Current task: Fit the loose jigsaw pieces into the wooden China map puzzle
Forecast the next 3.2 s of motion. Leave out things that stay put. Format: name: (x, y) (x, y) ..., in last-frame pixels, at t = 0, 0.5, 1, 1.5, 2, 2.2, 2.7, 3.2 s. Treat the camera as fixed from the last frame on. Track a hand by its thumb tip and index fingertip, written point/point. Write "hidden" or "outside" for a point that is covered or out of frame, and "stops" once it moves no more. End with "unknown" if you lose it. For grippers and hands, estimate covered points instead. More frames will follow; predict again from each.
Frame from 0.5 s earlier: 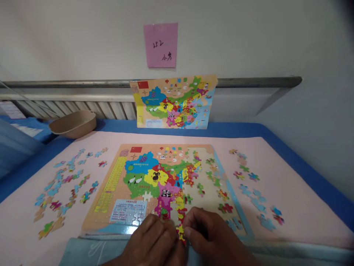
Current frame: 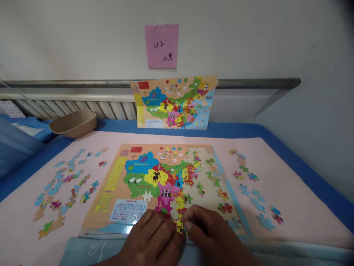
left hand: (177, 233)/(180, 234) (178, 234)/(183, 233) (167, 218)/(171, 227) (164, 222)/(163, 232) (166, 216)/(168, 230) (168, 226)/(170, 225) (171, 231)/(172, 223) (172, 231)/(173, 222)
right hand: (186, 225)/(186, 231) (185, 223)/(181, 224) (186, 226)/(189, 229) (183, 239)/(189, 243) (181, 233)/(188, 241) (181, 229)/(189, 238) (181, 237)/(189, 243) (182, 236)/(189, 242)

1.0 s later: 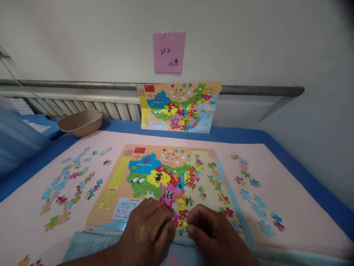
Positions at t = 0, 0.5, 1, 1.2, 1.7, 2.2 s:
yellow and magenta jigsaw piece: (181, 222) (177, 230) (179, 229) (180, 227) (178, 232) (178, 231)
left hand: (169, 218)/(173, 226) (166, 221)/(165, 232) (168, 216)/(170, 229) (170, 226)/(172, 225) (174, 231)/(174, 222) (174, 230)/(175, 222)
right hand: (187, 227)/(190, 230) (184, 239)/(189, 244) (182, 234)/(189, 241) (183, 230)/(190, 239) (182, 238)/(190, 244) (183, 236)/(189, 243)

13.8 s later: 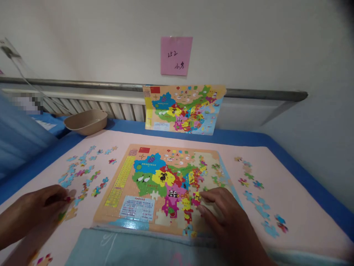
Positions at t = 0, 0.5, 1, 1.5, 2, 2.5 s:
yellow and magenta jigsaw piece: (196, 199) (191, 205) (185, 205) (193, 202) stops
magenta jigsaw piece: hidden (160, 199) (175, 207) (173, 207) stops
right hand: (201, 200)/(199, 198) (196, 207)/(193, 204) (192, 214)/(187, 211) (200, 205)/(197, 203) (204, 201)/(201, 199) (202, 202)/(199, 201)

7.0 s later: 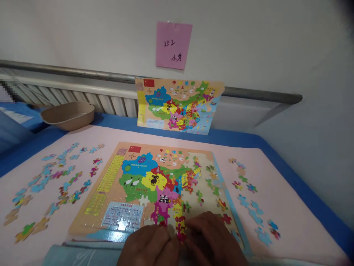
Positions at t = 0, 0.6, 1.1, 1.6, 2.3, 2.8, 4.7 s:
yellow and magenta jigsaw piece: (181, 230) (180, 236) (180, 235) (178, 222) (178, 216) (177, 215) hidden
left hand: (172, 236)/(178, 239) (173, 234)/(178, 235) (174, 235)/(179, 233) (167, 223)/(169, 232) (169, 217)/(169, 230) (170, 218)/(171, 229) unknown
right hand: (189, 235)/(185, 227) (185, 236)/(182, 232) (185, 235)/(181, 230) (190, 227)/(182, 221) (183, 222)/(176, 220) (185, 222)/(176, 221) (186, 222)/(174, 213)

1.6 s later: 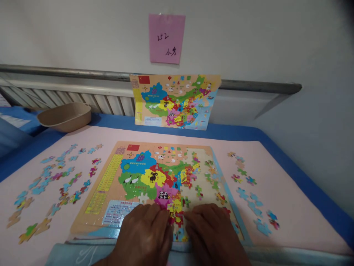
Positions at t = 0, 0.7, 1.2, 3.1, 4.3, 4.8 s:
yellow and magenta jigsaw piece: (177, 217) (177, 211) (176, 210) hidden hidden hidden
right hand: (190, 221)/(181, 216) (183, 217)/(176, 215) (185, 217)/(176, 216) (186, 217)/(173, 209) (183, 213)/(176, 216) (181, 214)/(175, 217)

